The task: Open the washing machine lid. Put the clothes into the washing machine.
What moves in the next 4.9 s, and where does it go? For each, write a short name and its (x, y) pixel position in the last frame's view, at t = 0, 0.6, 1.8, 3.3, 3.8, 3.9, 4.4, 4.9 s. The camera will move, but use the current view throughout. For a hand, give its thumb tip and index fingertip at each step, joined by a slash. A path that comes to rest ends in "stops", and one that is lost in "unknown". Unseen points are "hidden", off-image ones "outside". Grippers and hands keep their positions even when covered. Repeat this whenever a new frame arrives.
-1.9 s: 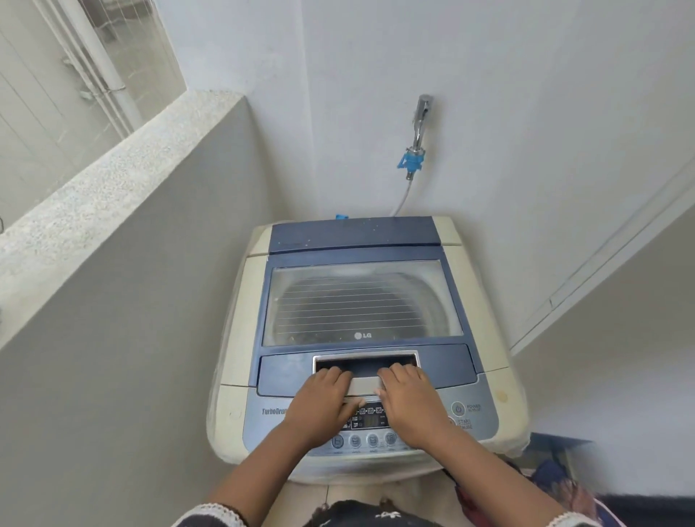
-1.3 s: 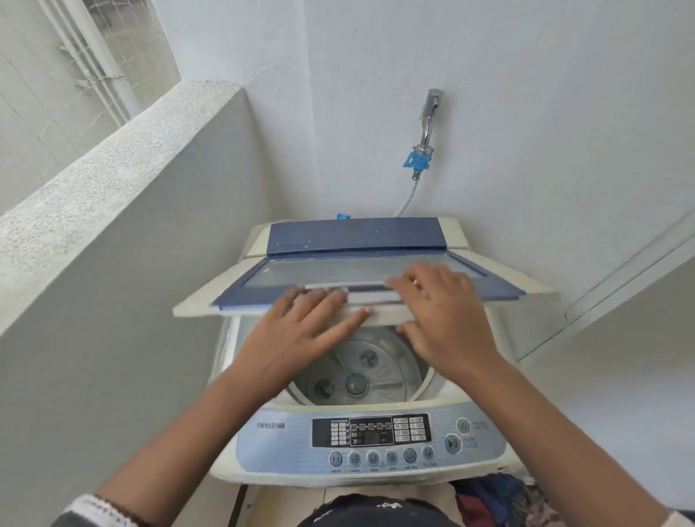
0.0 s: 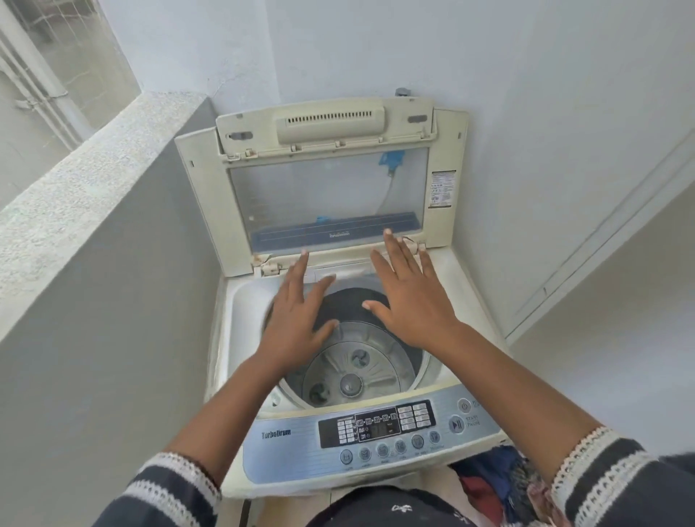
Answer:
grey and beige checked cloth: hidden outside outside outside outside outside (558, 447) (374, 357)
left hand: (338, 319)/(332, 275) (409, 422)/(415, 397) outside/(550, 515) outside outside outside (520, 436)/(502, 411) (355, 355)/(363, 361)
right hand: (363, 296)/(373, 242) (452, 428)/(456, 389) outside outside outside outside (553, 458)/(549, 414) (391, 367)/(389, 339)

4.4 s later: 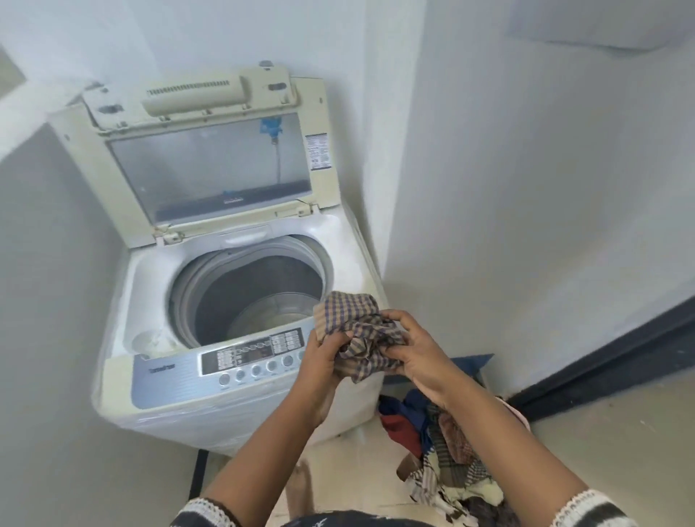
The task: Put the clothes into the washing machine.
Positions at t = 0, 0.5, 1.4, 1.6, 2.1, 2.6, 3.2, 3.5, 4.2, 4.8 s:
grey and beige checked cloth: (358, 331) (245, 295) hidden hidden hidden hidden hidden hidden hidden hidden
red-orange checked cloth: (456, 437) (456, 437) (456, 437) (456, 437) (469, 415) (465, 418) (461, 392) (461, 382) (462, 364) (371, 318)
left hand: (350, 336)/(347, 323) (233, 297)/(244, 303) (413, 346)/(413, 352) (448, 389)/(444, 391) (460, 438)/(466, 435) (454, 451)/(454, 424) (459, 416)/(447, 387) (447, 377)/(461, 371) (457, 362)/(460, 349) (356, 303)/(349, 288)
right hand: (378, 351)/(374, 317) (264, 302)/(265, 281) (456, 369)/(450, 364) (493, 415)/(488, 410) (481, 457)/(478, 439) (466, 454)/(464, 447) (522, 391)/(504, 383) (513, 406)/(529, 388) (463, 381)/(480, 350) (375, 321)/(388, 311)

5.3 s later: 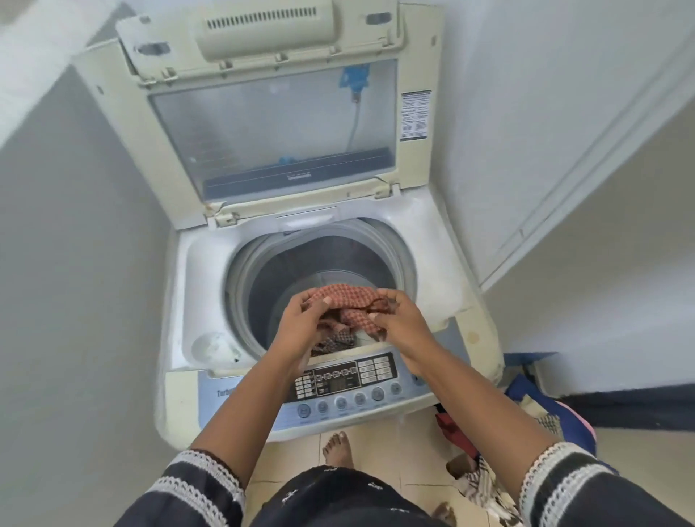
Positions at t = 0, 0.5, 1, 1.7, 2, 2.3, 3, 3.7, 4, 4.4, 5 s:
black and cream checked cloth: (541, 415) (541, 415) (541, 415) (541, 415) (541, 415) (669, 455) (643, 454) outside outside outside (638, 474)
left hand: (328, 300)/(323, 294) (359, 304)/(356, 295) (556, 395)/(551, 380) (556, 475)/(540, 445) (532, 485)/(525, 450) (540, 482)/(535, 448) (524, 476)/(524, 455) (599, 497)/(571, 429) (581, 450)/(589, 447) (646, 482)/(639, 464) (614, 471)/(585, 433)
right hand: (372, 318)/(375, 296) (411, 319)/(407, 303) (574, 397)/(569, 385) (557, 481)/(553, 473) (529, 497)/(528, 479) (547, 484)/(548, 485) (550, 470)/(546, 470) outside outside (602, 502)/(616, 453) (649, 449)/(626, 435)

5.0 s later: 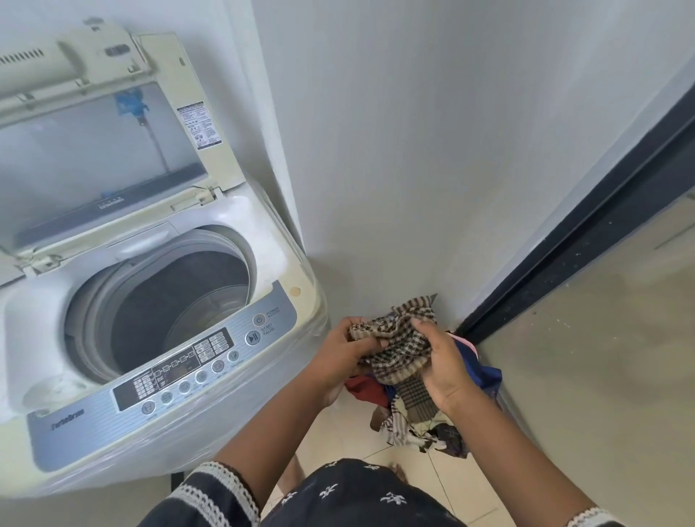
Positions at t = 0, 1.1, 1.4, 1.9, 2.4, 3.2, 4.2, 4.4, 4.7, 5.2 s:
black and cream checked cloth: (396, 339) (204, 309) (194, 339) (194, 339) hidden hidden hidden hidden hidden hidden
dark brown checked cloth: (417, 400) (417, 400) (417, 400) (417, 400) (417, 400) (437, 374) (440, 365) (416, 346) (441, 324) (401, 357)
left hand: (387, 345)/(376, 329) (147, 318)/(140, 307) (132, 323)/(133, 320) (241, 277)/(243, 270) (405, 334)/(404, 329) (391, 378)/(387, 371) (404, 386)/(389, 336) (407, 392)/(393, 329) (374, 341)/(384, 333) (384, 347)/(400, 328)
right hand: (410, 321)/(398, 318) (195, 290)/(202, 279) (186, 299)/(183, 294) (268, 266)/(263, 259) (426, 334)/(420, 327) (406, 382)/(398, 366) (450, 344)/(437, 331) (482, 334)/(458, 318) (538, 333)/(514, 310) (428, 382)/(435, 329)

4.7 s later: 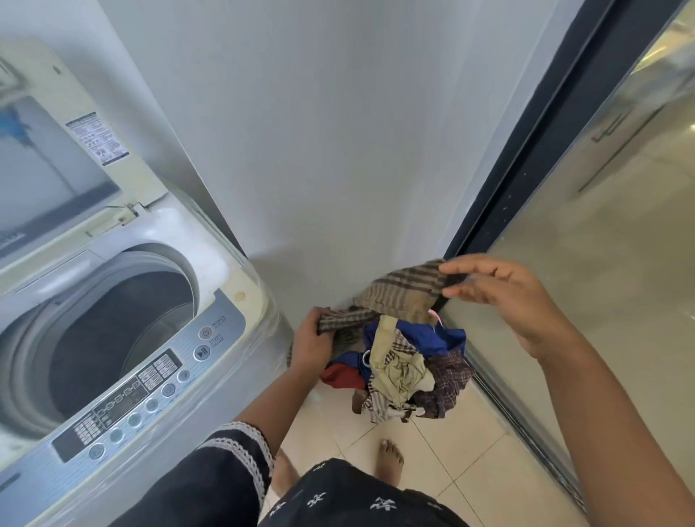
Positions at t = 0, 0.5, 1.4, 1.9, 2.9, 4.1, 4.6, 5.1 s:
dark brown checked cloth: (386, 299) (355, 338) (331, 300) (247, 297) (169, 342) stops
beige buttoned garment: (399, 372) (399, 372) (399, 372) (399, 372) (399, 372) (390, 356) (390, 364) (390, 364)
maroon and white checked cloth: (378, 405) (378, 405) (378, 405) (378, 405) (378, 405) (378, 405) (402, 350) hidden
left hand: (328, 329)/(337, 319) (336, 333)/(349, 311) (286, 293)/(294, 277) (161, 324)/(163, 310) (151, 306)/(155, 298) (375, 378)/(377, 371) (378, 382)/(375, 371) (388, 349)/(388, 326)
right hand: (466, 289)/(442, 271) (384, 356)/(383, 305) (362, 334)/(367, 291) (209, 295)/(210, 282) (195, 299)/(188, 292) (398, 382)/(386, 372) (405, 368)/(398, 365) (397, 337)/(400, 323)

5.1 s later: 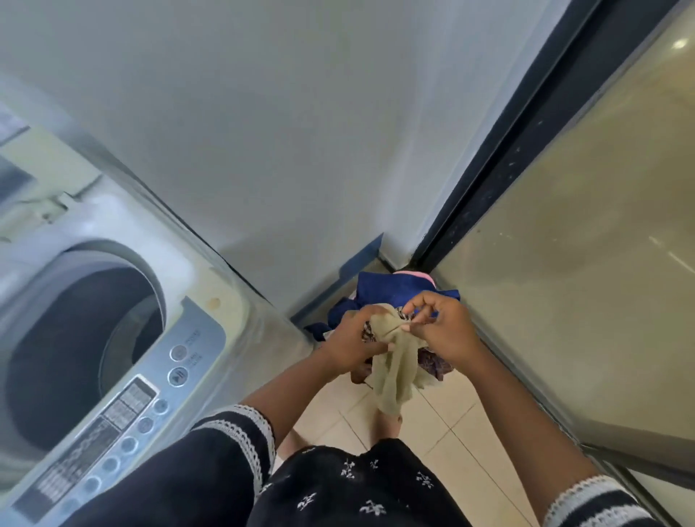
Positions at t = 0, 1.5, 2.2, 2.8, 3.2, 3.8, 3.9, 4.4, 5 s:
beige buttoned garment: (395, 359) (309, 295) (364, 256) (354, 250) (69, 175) outside outside (29, 313) hidden
maroon and white checked cloth: hidden (470, 331) (358, 344) (146, 285) outside outside (5, 403) (41, 444) hidden
left hand: (392, 343)/(389, 315) (280, 249)/(287, 255) (370, 337)/(324, 254) (104, 239)/(87, 206) outside outside outside (7, 412)/(6, 398) (109, 348)/(113, 330)
right hand: (401, 329)/(404, 316) (455, 276)/(448, 261) (373, 266)/(368, 252) (388, 191)/(383, 184) outside unknown

